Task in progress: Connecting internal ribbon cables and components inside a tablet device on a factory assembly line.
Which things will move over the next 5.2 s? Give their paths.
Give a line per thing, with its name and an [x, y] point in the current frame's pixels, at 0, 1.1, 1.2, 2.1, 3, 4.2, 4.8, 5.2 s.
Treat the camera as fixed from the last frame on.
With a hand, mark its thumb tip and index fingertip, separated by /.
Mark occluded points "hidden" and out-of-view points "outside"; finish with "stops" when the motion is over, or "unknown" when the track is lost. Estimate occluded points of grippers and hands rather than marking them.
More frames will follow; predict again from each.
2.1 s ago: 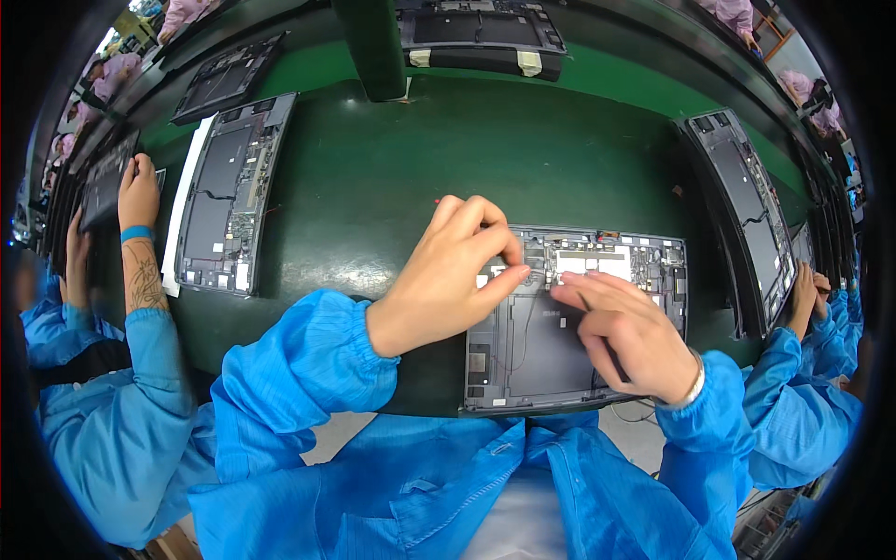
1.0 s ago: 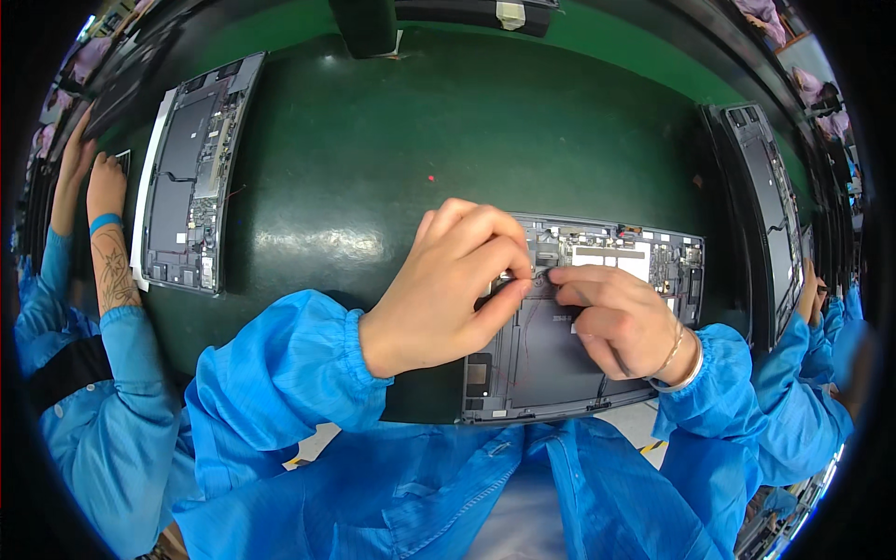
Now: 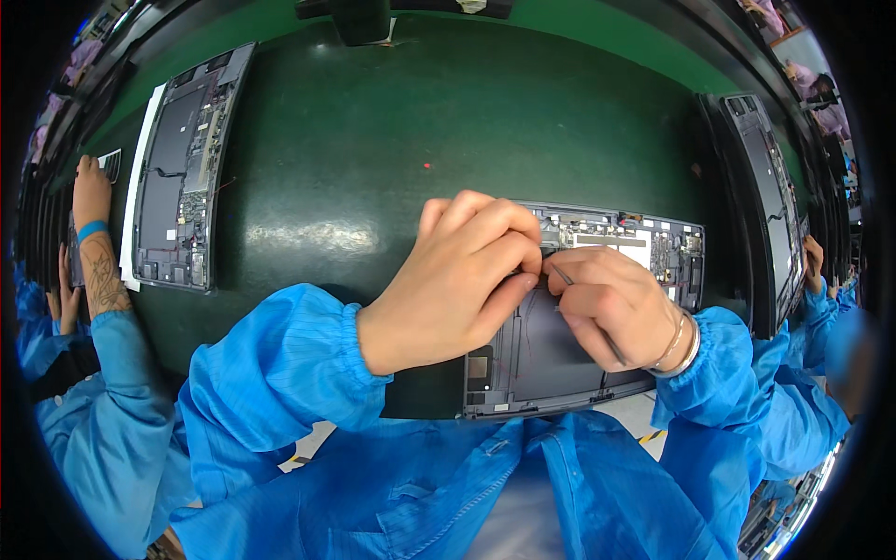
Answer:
black tweezers: [588, 315] [550, 332] [551, 333] [589, 276] [567, 342] [607, 316] [587, 330] [591, 239]
left hand: [521, 286]/[528, 273] [490, 272]/[496, 259] [487, 272]/[496, 258] [468, 280]/[501, 265] [521, 380]/[519, 355] [507, 280]/[500, 276] [505, 273]/[498, 269] [506, 271]/[498, 264]
right hand: [566, 322]/[558, 299] [541, 340]/[530, 319] [538, 341]/[527, 320] [555, 282]/[547, 277] [543, 319]/[533, 320] [582, 317]/[583, 302] [574, 328]/[567, 309] [546, 257]/[565, 225]

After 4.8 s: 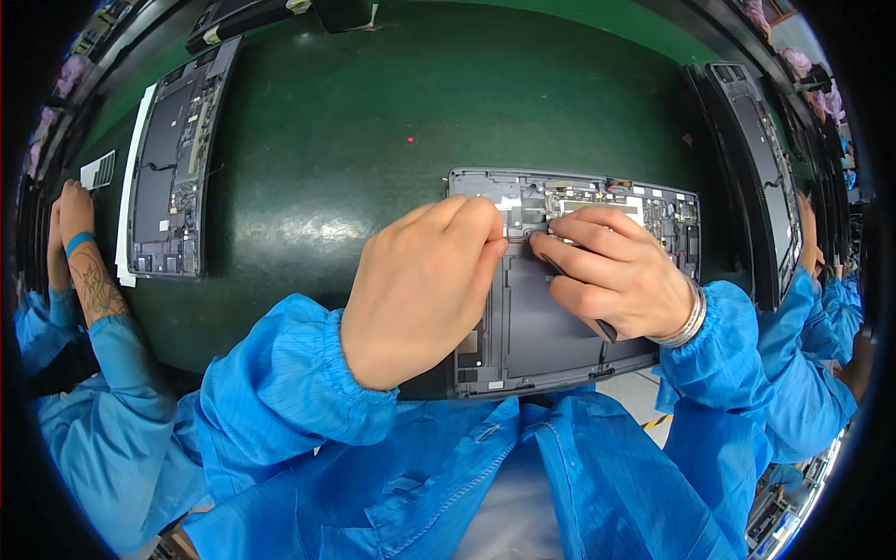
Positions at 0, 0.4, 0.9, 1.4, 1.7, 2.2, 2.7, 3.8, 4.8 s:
open gray tablet chassis: [574, 281] [574, 281] [574, 281] [574, 283] [570, 282] [566, 275] [566, 274] [557, 270] [547, 267]
black tweezers: [581, 301] [580, 206] [586, 210] [560, 361] [532, 350] [547, 376] [553, 371] [547, 311] [542, 374]
left hand: [492, 244]/[485, 239] [493, 242]/[485, 235] [485, 239]/[488, 218] [489, 231]/[512, 157] [489, 235]/[510, 176] [490, 233]/[516, 175] [493, 233]/[517, 176] [488, 240]/[508, 188] [488, 239]/[507, 187]
right hand: [568, 300]/[560, 279] [535, 227]/[551, 191] [543, 213]/[556, 185] [526, 344]/[538, 334] [498, 335]/[515, 328] [514, 352]/[524, 354] [517, 353]/[530, 353] [510, 291]/[522, 281] [506, 346]/[527, 350]

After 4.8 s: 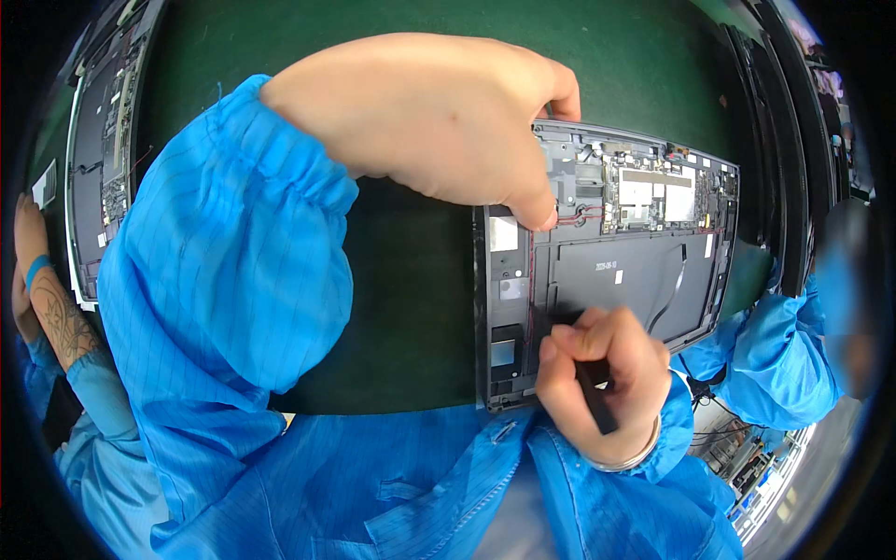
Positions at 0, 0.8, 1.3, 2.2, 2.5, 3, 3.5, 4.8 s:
open gray tablet chassis: [606, 259] [613, 115] hidden hidden hidden hidden hidden hidden
open gray tablet chassis: [795, 147] [795, 147] [795, 147] [783, 127] [589, 191] [604, 240] stops
black tweezers: [585, 381] [660, 200] outside [771, 334] [702, 301] [691, 289] [641, 241] [695, 225]
left hand: [522, 210]/[541, 138] outside outside [576, 4]/outside [423, 326]/[414, 284] [532, 181]/[530, 156] [513, 182]/[521, 169] [527, 194]/[529, 175]
right hand: [542, 343]/[570, 352] [614, 220]/[665, 173] unknown

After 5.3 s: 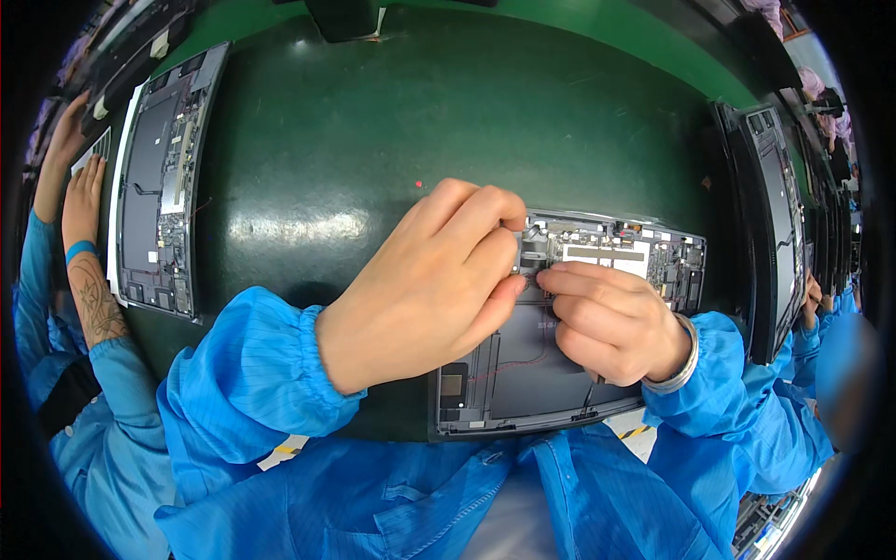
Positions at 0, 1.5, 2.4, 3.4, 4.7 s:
black tweezers: [581, 350] [554, 358] [583, 354] [616, 360] [601, 343]
left hand: [500, 284]/[488, 280] [471, 289]/[473, 283] [496, 379]/[502, 366] [501, 290]/[499, 285] [485, 286]/[487, 277]
right hand: [575, 347]/[575, 327] [543, 355]/[531, 335] [539, 343]/[543, 327] [587, 351]/[594, 331] [558, 318]/[559, 309]

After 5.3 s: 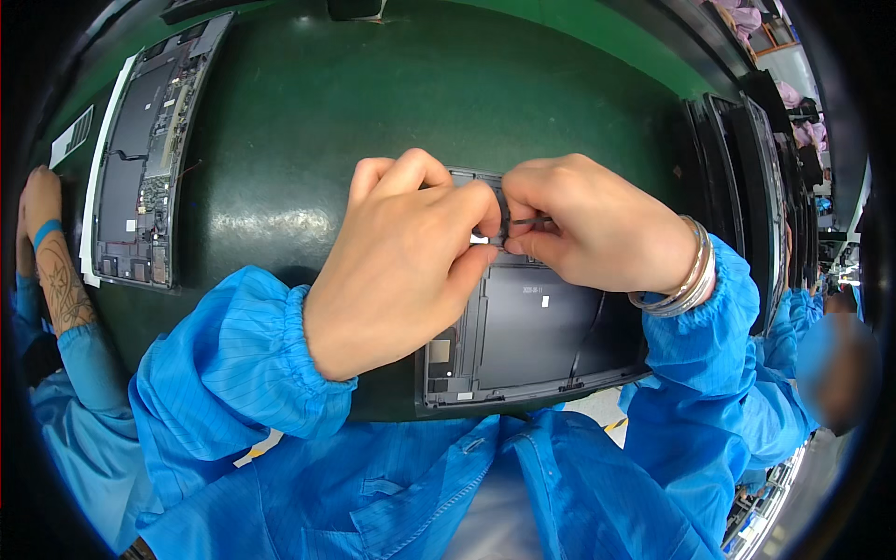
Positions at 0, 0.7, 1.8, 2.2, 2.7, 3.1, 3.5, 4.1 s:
open gray tablet chassis: [549, 291] [549, 291] [533, 289] [527, 289] [522, 292] [541, 291] [556, 128] outside
black tweezers: [539, 221] [643, 319] [502, 406] [530, 337] [522, 370] [564, 410] [591, 203] [739, 219]
left hand: [477, 250]/[481, 233] [469, 225]/[486, 174] [467, 239]/[488, 181] [465, 245]/[497, 191] [467, 250]/[496, 193] [467, 249]/[500, 186] [377, 73]/[417, 6] [657, 44]/[645, 15]
right hand: [521, 238]/[523, 228] [647, 284]/[607, 277] [464, 372]/[477, 372] [479, 308]/[494, 304] [474, 334]/[495, 339] [516, 408]/[542, 389] [554, 220]/[590, 187] [732, 167]/[755, 171]

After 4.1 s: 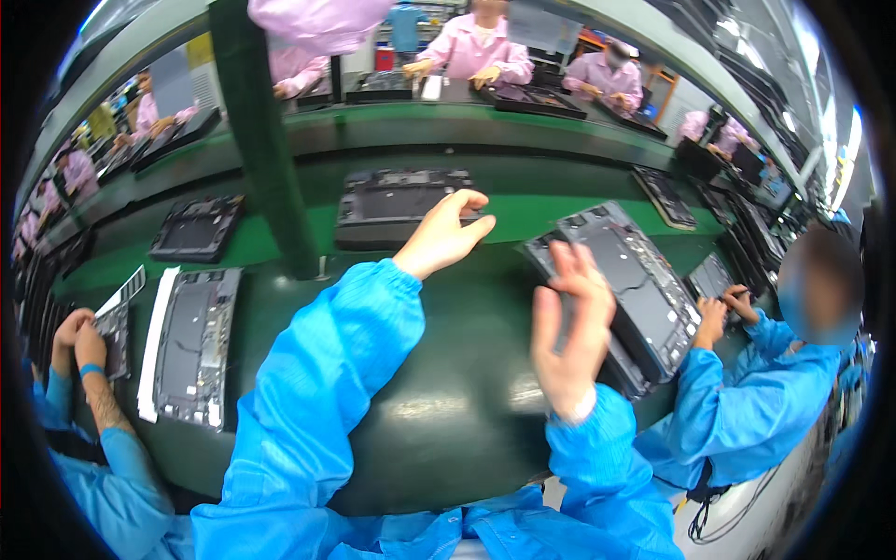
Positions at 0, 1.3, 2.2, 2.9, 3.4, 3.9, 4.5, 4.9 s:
open gray tablet chassis: [637, 283] [546, 300] [476, 442] stops
black tweezers: [564, 319] [619, 440] [578, 452] [481, 449] [452, 454] [464, 451] [462, 446] [453, 454]
left hand: [494, 226]/[488, 203] [411, 292]/[406, 276] [415, 431]/[413, 415] [417, 427]/[407, 424] [417, 438]/[415, 426] [421, 437]/[422, 428] [418, 439]/[416, 430] [405, 436]/[400, 427]
right hand: [544, 290]/[560, 281] [579, 414]/[627, 419] [558, 433]/[550, 430] [476, 456]/[462, 446] [453, 468]/[440, 452] [469, 461]/[454, 451] [470, 454]/[456, 445] [458, 464]/[448, 455]

